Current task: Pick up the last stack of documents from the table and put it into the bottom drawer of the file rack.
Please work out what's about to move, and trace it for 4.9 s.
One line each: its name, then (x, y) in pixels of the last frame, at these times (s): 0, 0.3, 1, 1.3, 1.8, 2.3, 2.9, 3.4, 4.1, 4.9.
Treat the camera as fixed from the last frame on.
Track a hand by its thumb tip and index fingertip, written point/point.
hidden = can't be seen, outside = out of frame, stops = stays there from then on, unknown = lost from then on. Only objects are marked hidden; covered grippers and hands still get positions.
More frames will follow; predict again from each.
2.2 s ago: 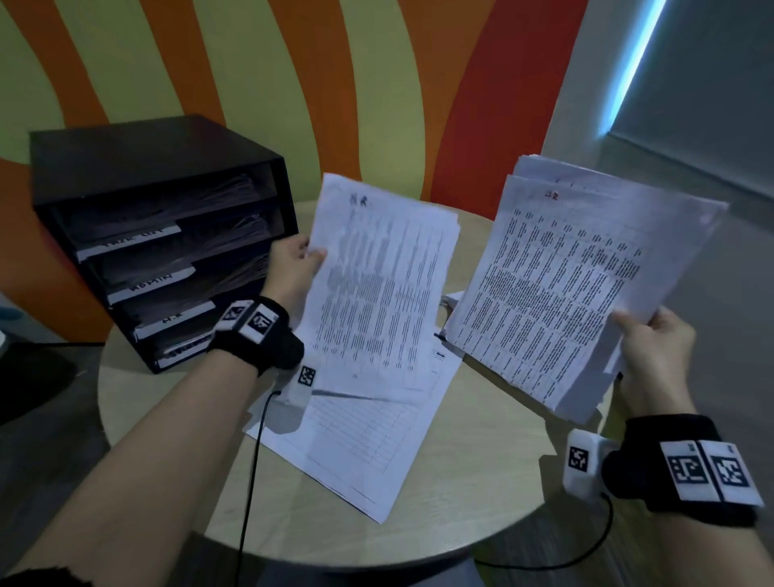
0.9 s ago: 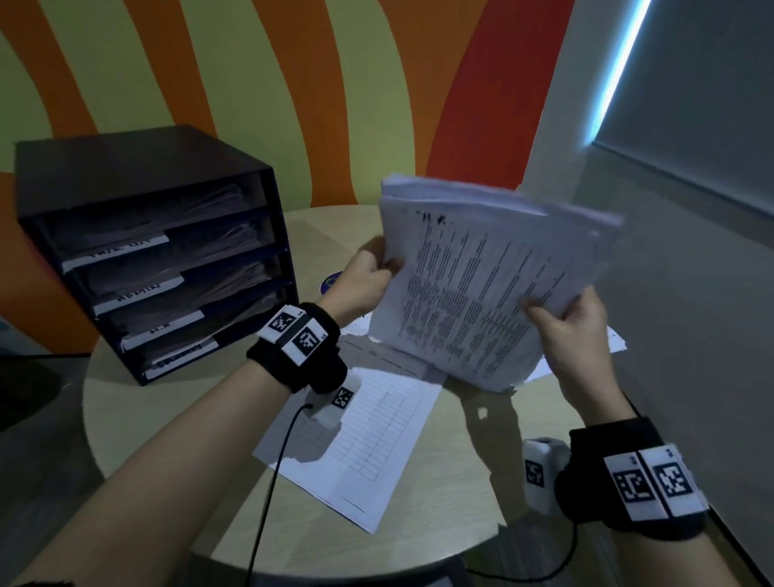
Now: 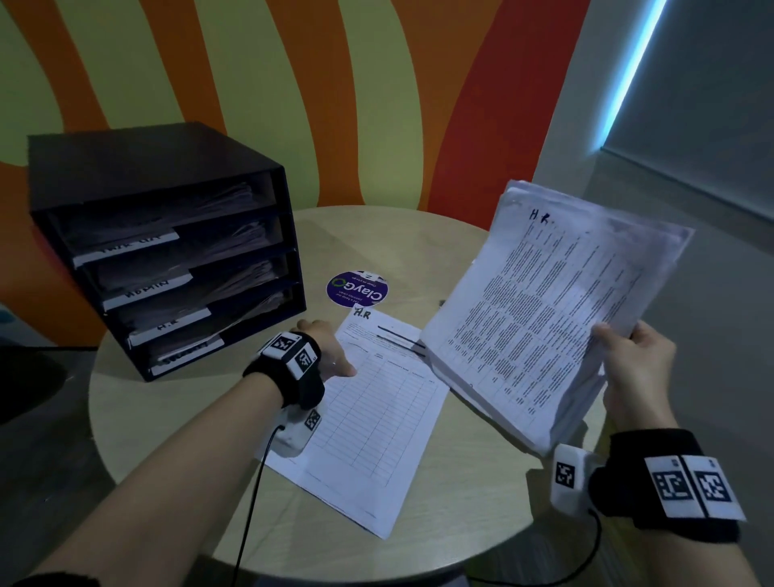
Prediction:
thick stack of printed documents: (550, 315) (520, 339) (501, 351) (430, 342) (395, 281) (371, 317) (382, 359) (360, 344) (369, 344) (386, 352)
thin bundle of printed text sheets: (550, 312) (517, 332) (504, 344) hidden hidden hidden hidden hidden hidden hidden
H.R. form with blank table: (363, 418) (348, 426) (408, 330) (428, 346) (398, 287) (371, 312) (375, 353) (340, 330) (355, 319) (338, 274)
hole-punched printed sheets: (562, 336) (562, 336) (562, 336) (562, 336) (562, 336) (562, 336) (514, 328) (326, 431) (357, 426) (366, 381)
left hand: (354, 371)/(321, 340) (329, 356)/(330, 346) (347, 275)/(354, 280) (371, 308)/(359, 292) (347, 262)/(344, 246) (326, 307)/(329, 302) (334, 351)/(336, 346) (329, 352)/(334, 345) (329, 355)/(337, 349) (338, 349)/(351, 344)
right hand: (601, 323)/(597, 312) (571, 337)/(564, 330) (516, 348)/(502, 335) (495, 306)/(475, 305) (449, 305)/(454, 285) (500, 373)/(509, 350) (515, 370)/(519, 373) (390, 326)/(388, 334) (455, 375)/(465, 365) (463, 316)/(472, 313)

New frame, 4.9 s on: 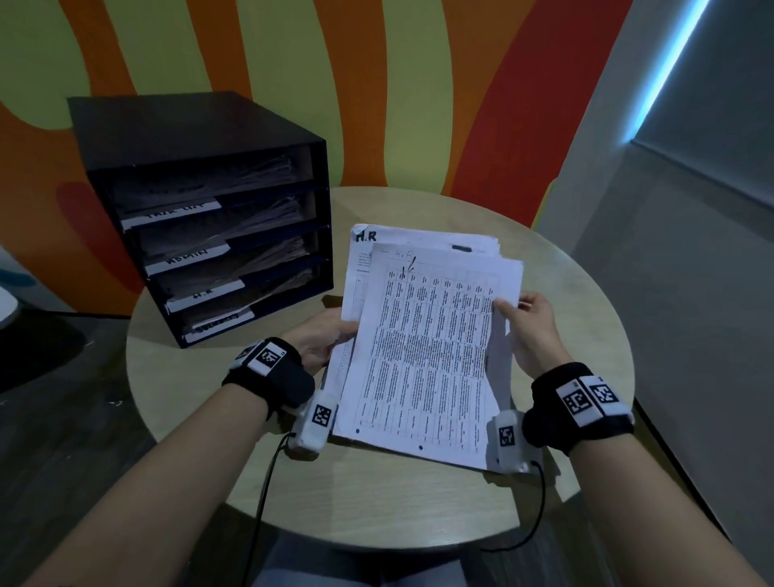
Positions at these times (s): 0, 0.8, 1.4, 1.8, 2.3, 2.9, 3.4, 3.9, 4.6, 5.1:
thick stack of printed documents: (417, 333) (427, 253) (389, 255) (371, 247) (360, 270) (357, 343) (310, 329) (270, 309) (246, 295) (193, 282)
hole-punched printed sheets: (429, 353) (421, 259) (384, 254) (361, 244) (349, 267) (328, 359) (282, 344) (241, 318) (221, 299) (179, 283)
left hand: (370, 326)/(382, 323) (376, 247)/(379, 248) (330, 235)/(267, 180) (311, 247)/(300, 225) (297, 262)/(293, 246) (230, 332)/(201, 278) (118, 251)/(143, 241) (107, 176)/(119, 154) (98, 198)/(115, 154) (101, 201)/(120, 155)
right hand: (496, 301)/(505, 298) (477, 232)/(530, 187) (479, 232)/(481, 245) (463, 268)/(462, 251) (438, 287)/(445, 270) (426, 351)/(424, 327) (391, 335)/(393, 326) (341, 327)/(340, 313) (311, 309)/(321, 300) (264, 275)/(263, 268)

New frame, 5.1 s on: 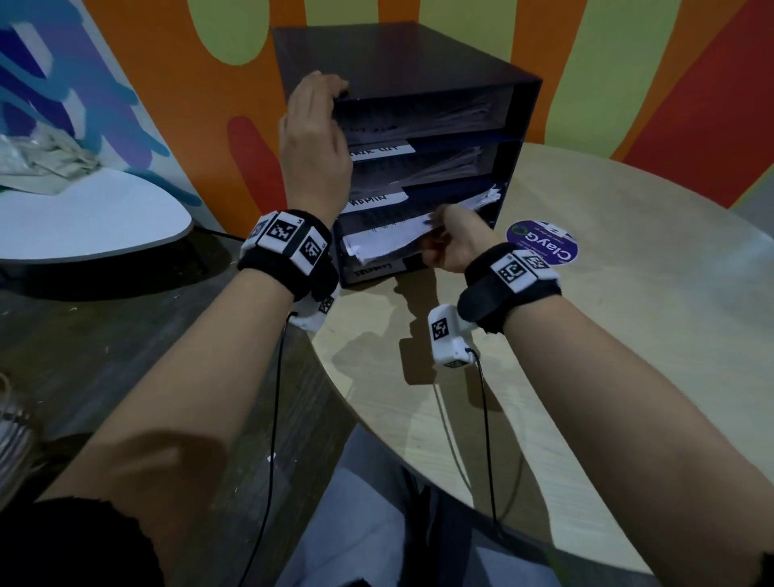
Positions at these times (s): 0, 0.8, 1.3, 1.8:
thick stack of printed documents: (417, 230) (400, 218) (425, 227) (425, 227)
left hand: (317, 134)/(339, 86) (317, 134)/(338, 89) (316, 137)/(338, 86) (530, 200)/(543, 171)
right hand: (434, 229)/(439, 223) (418, 209)/(419, 215) (546, 257)/(553, 264) (672, 318)/(677, 329)

